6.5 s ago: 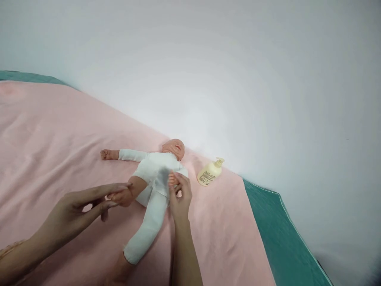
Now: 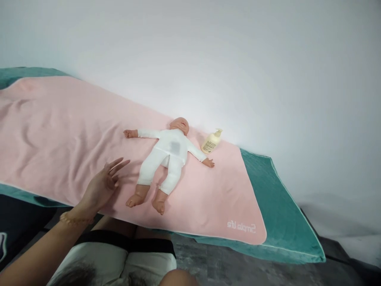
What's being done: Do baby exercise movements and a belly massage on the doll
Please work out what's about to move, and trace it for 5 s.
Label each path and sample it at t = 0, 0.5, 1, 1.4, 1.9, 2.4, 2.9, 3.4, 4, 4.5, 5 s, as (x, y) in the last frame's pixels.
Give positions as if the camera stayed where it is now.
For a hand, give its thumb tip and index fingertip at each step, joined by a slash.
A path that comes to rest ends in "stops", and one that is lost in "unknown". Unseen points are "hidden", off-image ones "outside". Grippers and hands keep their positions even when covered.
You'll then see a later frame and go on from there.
left hand: (110, 162)/(123, 159) (142, 123)/(146, 126) (139, 119)/(145, 121) (167, 133)/(167, 128) (168, 143)/(171, 140) (137, 120)/(135, 119) (128, 121)/(132, 123) (161, 131)/(159, 123) (167, 141)/(168, 135) (129, 125)/(130, 121) (133, 120)/(133, 119)

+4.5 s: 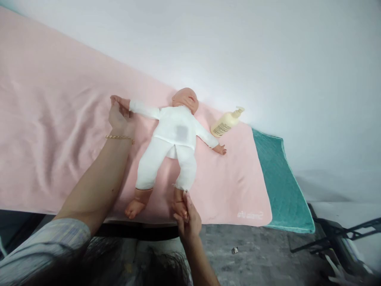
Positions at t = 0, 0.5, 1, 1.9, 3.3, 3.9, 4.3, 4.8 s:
left hand: (115, 99)/(116, 94) (120, 92)/(119, 90) (176, 123)/(174, 114) (127, 92)/(131, 95) (175, 136)/(178, 135) (136, 94)/(138, 95) (125, 95)/(135, 99) (170, 131)/(175, 128)
right hand: (176, 212)/(189, 197) (177, 210)/(183, 204) (197, 163)/(207, 151) (178, 212)/(180, 202) (191, 158)/(195, 145) (178, 206)/(184, 193) (175, 210)/(179, 199) (196, 166)/(203, 152)

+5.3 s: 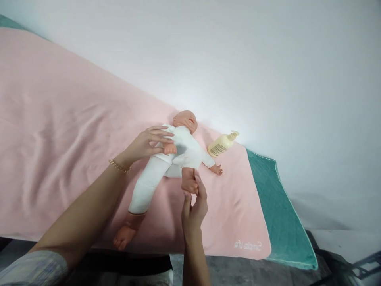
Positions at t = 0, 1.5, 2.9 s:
left hand: (169, 148)/(173, 144) (167, 152)/(170, 149) (138, 144)/(134, 142)
right hand: (188, 189)/(197, 175) (181, 189)/(180, 176) (180, 234)/(184, 221)

